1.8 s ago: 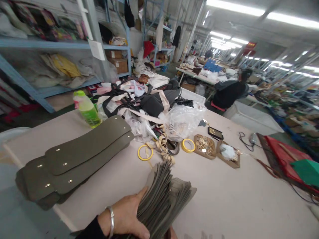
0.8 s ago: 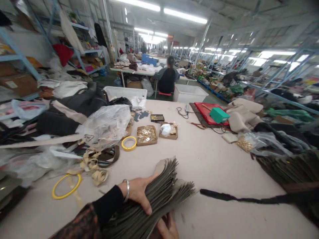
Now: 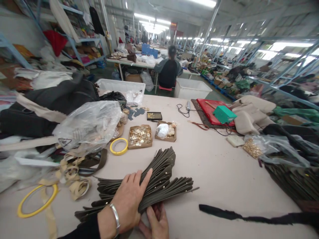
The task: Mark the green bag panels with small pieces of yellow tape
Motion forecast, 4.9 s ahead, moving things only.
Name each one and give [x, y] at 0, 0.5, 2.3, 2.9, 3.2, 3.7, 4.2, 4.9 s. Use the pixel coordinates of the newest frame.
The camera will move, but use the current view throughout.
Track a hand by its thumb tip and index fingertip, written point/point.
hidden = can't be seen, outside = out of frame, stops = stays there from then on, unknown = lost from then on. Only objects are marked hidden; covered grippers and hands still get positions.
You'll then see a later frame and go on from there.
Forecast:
stack of green bag panels: [142, 189] [144, 186] [135, 188] [148, 162] [146, 160] [146, 164] [146, 166] [144, 175]
green bag panel with gold studs: hidden hidden hidden [154, 176] [152, 177] [148, 183] [150, 186] [148, 197]
left hand: [133, 213]/[150, 171] [133, 202]/[151, 167] [112, 233]/[89, 201] [132, 187]/[117, 172] [132, 186]/[116, 176] [131, 191]/[112, 182] [129, 194]/[109, 186] [128, 202]/[107, 192]
right hand: [149, 206]/[154, 198] [218, 165]/[205, 159] [147, 197]/[131, 172] [153, 170]/[144, 142] [154, 155]/[154, 137] [183, 144]/[177, 140] [176, 140]/[171, 138] [133, 142]/[139, 134]

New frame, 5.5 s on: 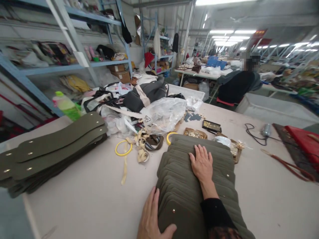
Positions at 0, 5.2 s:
stack of green bag panels: [194, 186] [194, 203]
thin yellow tape roll: [124, 147] [120, 174]
green bag panel with gold studs: [192, 222] [195, 235]
left hand: [166, 223]/[157, 193] [117, 202]/[120, 192]
right hand: [191, 154]/[195, 146] outside

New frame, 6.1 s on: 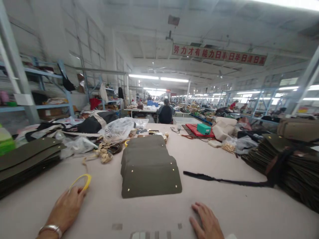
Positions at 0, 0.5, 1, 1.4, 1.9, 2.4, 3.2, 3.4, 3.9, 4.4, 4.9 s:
stack of green bag panels: [150, 165] [150, 165] [149, 165] [154, 163] [156, 167] [154, 164] [154, 172] [154, 171] [155, 176] [154, 169] [154, 169]
thin yellow tape roll: [81, 184] [117, 151] [128, 148] [135, 146] [136, 146] [122, 154] [124, 164] [125, 161] [126, 162] [132, 158] [166, 208]
left hand: [84, 189]/[85, 192] [116, 149]/[116, 152] unknown
right hand: [194, 219]/[192, 208] [182, 158]/[182, 156] [167, 143]/[166, 143] [171, 143]/[170, 144] [175, 144]/[175, 144] [166, 136]/[168, 134] [145, 145]/[148, 141] [145, 146]/[147, 142] [147, 160]/[149, 153] [163, 176]/[160, 170] [175, 207]/[168, 198]

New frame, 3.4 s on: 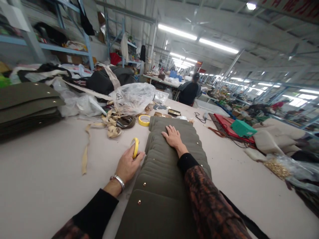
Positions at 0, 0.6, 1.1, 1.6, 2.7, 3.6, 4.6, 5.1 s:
stack of green bag panels: [169, 169] [172, 180] [179, 178] stops
thin yellow tape roll: [136, 147] [137, 149] [148, 159] outside outside outside outside outside
left hand: [143, 153]/[140, 145] [144, 154]/[140, 144] [150, 167]/[152, 158] outside outside outside outside outside
right hand: [164, 131]/[167, 126] [166, 155]/[169, 144] [197, 214]/[191, 195] outside outside outside outside outside

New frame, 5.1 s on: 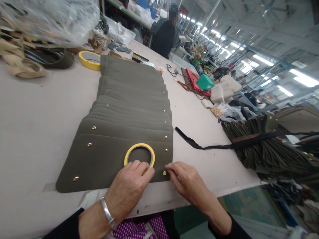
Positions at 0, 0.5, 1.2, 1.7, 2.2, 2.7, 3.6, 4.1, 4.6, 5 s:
thin yellow tape roll: [140, 159] [139, 159] [139, 159] [140, 159] [140, 159] [139, 159] [140, 158] [138, 179] [138, 180] [154, 162]
left hand: [147, 175]/[150, 176] [147, 174]/[152, 175] [146, 173]/[151, 175] [147, 174]/[151, 175] [147, 175]/[151, 176] [147, 174]/[151, 175] [149, 173]/[153, 175] [149, 193]/[157, 168] [152, 195]/[154, 197] [166, 178]/[168, 182]
right hand: [172, 172]/[166, 172] [169, 176]/[168, 165] [168, 172]/[172, 166] [169, 171]/[173, 167] [167, 172]/[169, 168] [174, 174]/[171, 174] [167, 172]/[165, 173] [162, 194]/[155, 189] [163, 193]/[157, 195] [167, 162]/[167, 165]

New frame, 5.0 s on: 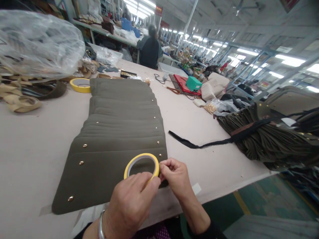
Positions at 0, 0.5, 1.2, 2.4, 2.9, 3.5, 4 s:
thin yellow tape roll: [142, 169] [138, 163] [138, 163] [125, 182] [126, 188] [127, 181] [125, 181]
small yellow tape piece: hidden [159, 156] [159, 154] hidden [157, 182] stops
left hand: [154, 183]/[157, 187] [147, 177]/[151, 178] [147, 178]/[150, 178] [137, 194]/[141, 169] [141, 202]/[145, 203] [137, 196]/[142, 193] [136, 198]/[143, 195]
right hand: [159, 167]/[160, 170] [161, 156]/[159, 159] [166, 158]/[162, 159] [152, 190]/[143, 186] [153, 199]/[147, 202] [161, 168]/[160, 171] [161, 165]/[161, 158]

